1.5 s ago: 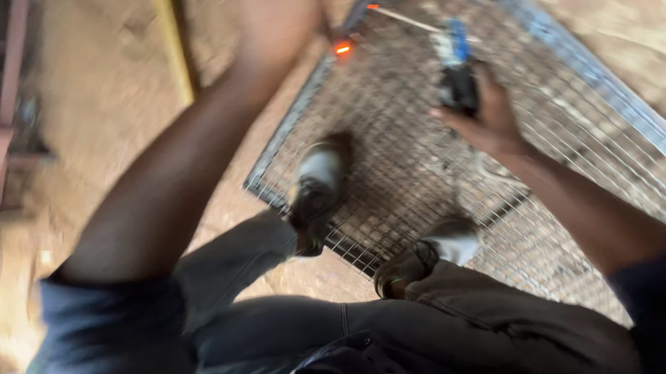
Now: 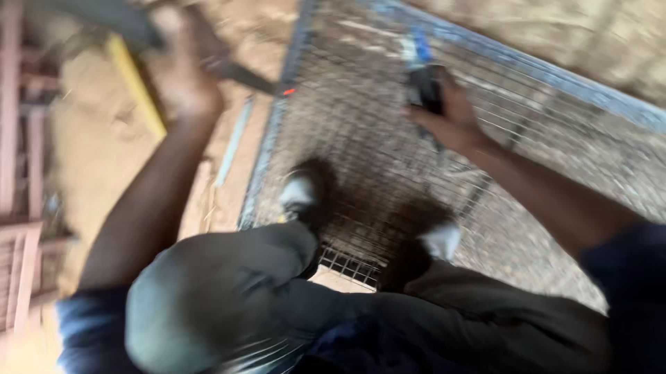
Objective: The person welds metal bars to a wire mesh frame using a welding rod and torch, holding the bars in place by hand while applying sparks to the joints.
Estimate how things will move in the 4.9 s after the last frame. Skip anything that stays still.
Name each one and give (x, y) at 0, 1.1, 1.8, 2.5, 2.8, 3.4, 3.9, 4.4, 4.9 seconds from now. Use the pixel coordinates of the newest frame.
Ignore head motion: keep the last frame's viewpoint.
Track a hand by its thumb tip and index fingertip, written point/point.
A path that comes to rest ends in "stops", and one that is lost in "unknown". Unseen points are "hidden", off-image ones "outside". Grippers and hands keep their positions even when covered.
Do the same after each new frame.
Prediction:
long dark steel angle bar: (130, 26) (69, 191) (83, 200) (78, 217) (79, 219) (81, 211) (84, 207) (73, 207) (75, 207)
blue and black electrode holder with welding rod: (424, 75) (355, 115) (350, 140) (340, 144) (339, 144) (331, 144) (329, 136) (330, 142) (331, 141)
left hand: (179, 35)/(191, 45) (134, 178)/(170, 160) (130, 188)/(172, 171) (146, 198)/(178, 174) (149, 198)/(176, 170) (147, 195)/(174, 170) (139, 194)/(175, 174) (140, 193)/(175, 172) (144, 190)/(179, 168)
right hand: (405, 111)/(415, 78) (358, 152)/(353, 119) (355, 176)/(351, 142) (346, 178)/(343, 151) (346, 177)/(344, 152) (344, 175)/(340, 146) (336, 172)/(332, 144) (339, 177)/(336, 146) (338, 175)/(341, 150)

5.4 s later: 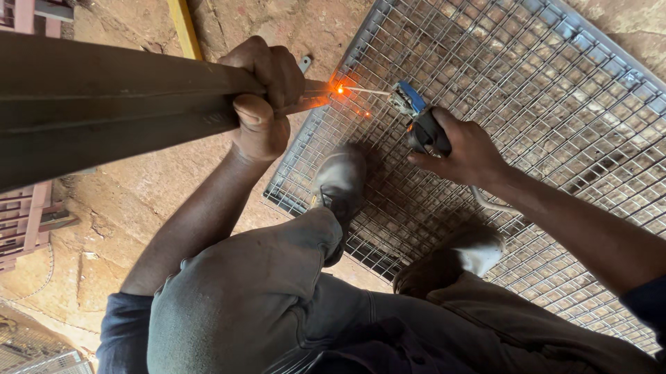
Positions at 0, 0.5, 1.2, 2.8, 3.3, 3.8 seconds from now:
long dark steel angle bar: (146, 97) (141, 86) (172, 89) hidden (283, 62) (283, 57)
blue and black electrode holder with welding rod: (423, 118) (438, 112) (664, 141) (507, 160) (458, 172) (460, 181)
right hand: (413, 161)/(423, 127) (425, 153)/(437, 117) (583, 159)/(608, 124) (496, 175)/(505, 137) (444, 189)/(451, 159) (447, 196)/(452, 165)

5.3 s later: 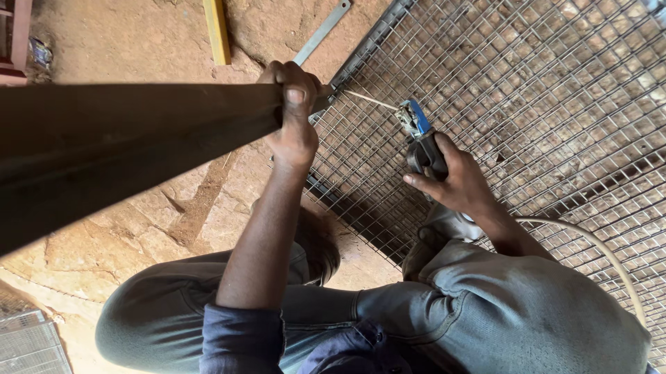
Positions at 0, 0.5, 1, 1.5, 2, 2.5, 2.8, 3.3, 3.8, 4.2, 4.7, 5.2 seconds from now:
long dark steel angle bar: (156, 135) (159, 159) (158, 147) (156, 147) (156, 138) (156, 143) (156, 157) (156, 151) (146, 127) (152, 97) (165, 85) (126, 102)
blue and black electrode holder with welding rod: (423, 140) (421, 138) (423, 135) (420, 134) (420, 135) (422, 136) (422, 135) (425, 135) (431, 138) (441, 147) (460, 151) (446, 149)
left hand: (297, 85)/(298, 95) (298, 97)/(300, 98) (288, 94)/(289, 103) (293, 85)/(294, 94) (286, 86)/(295, 91) (292, 91)/(296, 95) (299, 96)/(308, 96) (295, 92)/(297, 95) (292, 87)/(296, 95) (282, 78)/(273, 69) (277, 66)/(268, 69) (281, 75)/(276, 85)
right hand: (408, 181)/(419, 148) (404, 180)/(416, 147) (409, 177)/(417, 147) (405, 175)/(413, 147) (407, 174)/(416, 153) (406, 176)/(416, 143) (406, 175)/(416, 150) (408, 175)/(420, 145) (413, 177)/(424, 147) (423, 183)/(432, 158) (442, 180)/(451, 161) (430, 180)/(439, 160)

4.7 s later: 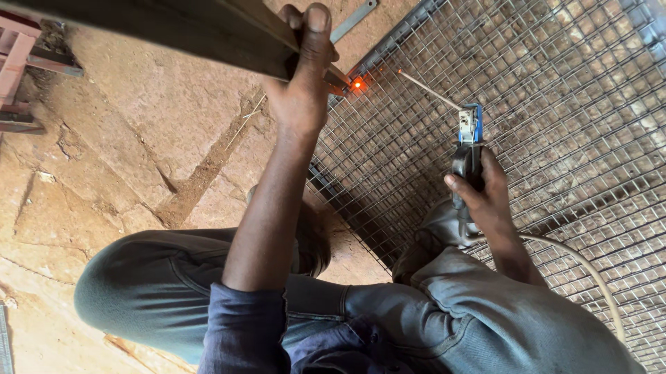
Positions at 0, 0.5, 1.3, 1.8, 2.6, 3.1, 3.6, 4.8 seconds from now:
long dark steel angle bar: (208, 26) (170, 32) (134, 138) (150, 153) (160, 177) (167, 180) (165, 186) (161, 181)
blue and black electrode holder with welding rod: (468, 151) (454, 149) (433, 148) (407, 153) (396, 150) stops
left hand: (319, 24)/(306, 33) (322, 33)/(312, 47) (256, 100)/(254, 119) (267, 111)/(263, 121) (265, 110)/(260, 126) (269, 111)/(269, 125) stops
right hand: (448, 177)/(458, 161) (436, 178)/(446, 160) (420, 180)/(426, 160) (399, 191)/(407, 162) (388, 186)/(395, 159) (391, 183)/(397, 161) (390, 185)/(398, 149) (389, 182)/(396, 161)

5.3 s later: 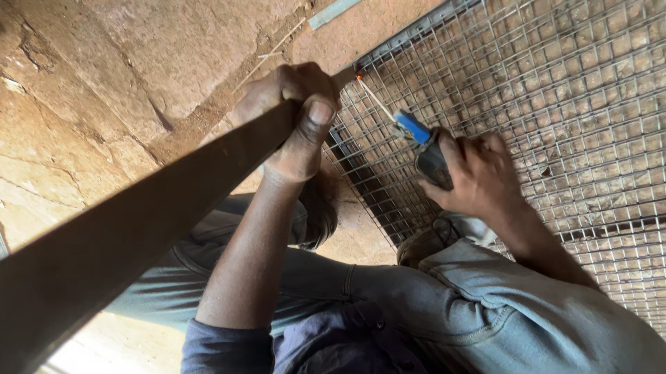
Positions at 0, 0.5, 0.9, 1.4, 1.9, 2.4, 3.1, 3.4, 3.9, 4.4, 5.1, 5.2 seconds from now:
long dark steel angle bar: (166, 208) (165, 202) (165, 202) (169, 201) (169, 193) (169, 194) (171, 194) (168, 195) (152, 192) (154, 121) (179, 76) (176, 82)
blue and black electrode holder with welding rod: (427, 149) (432, 136) (445, 129) (440, 131) (440, 131) (440, 130) (440, 131) (441, 130) (461, 130) (487, 142) (502, 164) (501, 167)
left hand: (328, 100)/(308, 115) (331, 102)/(312, 111) (329, 110)/(311, 115) (329, 107)/(312, 112) (327, 108)/(317, 107) (330, 104)/(318, 101) (328, 109)/(315, 112) (332, 107)/(318, 108) (330, 106)/(316, 104) (325, 83)/(312, 86) (315, 70)/(307, 71) (310, 73)/(301, 65)
right hand: (424, 181)/(443, 144) (427, 172)/(442, 141) (429, 171)/(440, 143) (424, 173)/(436, 147) (425, 171)/(436, 146) (426, 172)/(439, 145) (425, 173)/(437, 147) (424, 171)/(435, 145) (443, 169)/(450, 146) (469, 174)/(476, 151) (484, 193)/(492, 170) (485, 196)/(494, 173)

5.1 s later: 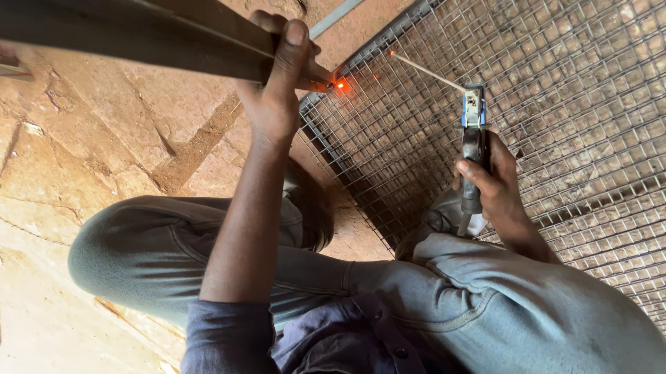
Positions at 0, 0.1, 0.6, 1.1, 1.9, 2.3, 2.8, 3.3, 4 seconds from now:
long dark steel angle bar: (187, 36) (185, 37) (218, 38) (221, 46) outside outside outside outside outside
blue and black electrode holder with welding rod: (472, 137) (472, 139) (492, 145) (487, 144) (495, 139) (538, 156) (628, 153) (646, 73) (642, 56)
left hand: (293, 28)/(288, 39) (289, 26)/(283, 30) (288, 19)/(293, 31) (267, 17)/(256, 33) outside/(377, 9) outside outside outside outside
right hand: (461, 165)/(466, 146) (462, 167)/(468, 148) (483, 168)/(481, 144) (478, 156)/(478, 133) (497, 150)/(487, 128) (532, 171)/(523, 146) (602, 162)/(618, 139) (592, 87)/(657, 73) (590, 76)/(655, 50)

